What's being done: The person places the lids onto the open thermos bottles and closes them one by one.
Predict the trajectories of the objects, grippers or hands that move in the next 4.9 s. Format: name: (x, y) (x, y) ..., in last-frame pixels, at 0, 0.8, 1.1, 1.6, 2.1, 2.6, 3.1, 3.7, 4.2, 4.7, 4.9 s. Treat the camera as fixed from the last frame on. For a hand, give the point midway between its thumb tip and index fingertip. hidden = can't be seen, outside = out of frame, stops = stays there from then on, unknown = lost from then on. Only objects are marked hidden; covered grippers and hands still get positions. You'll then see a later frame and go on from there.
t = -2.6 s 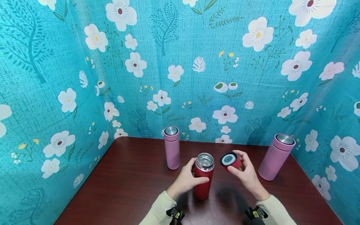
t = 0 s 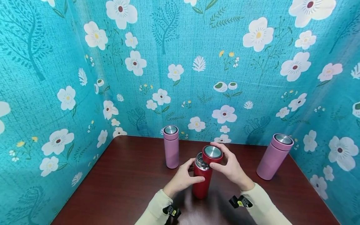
red thermos lid with steel top: (213, 154) (207, 154) (207, 155) (205, 158) stops

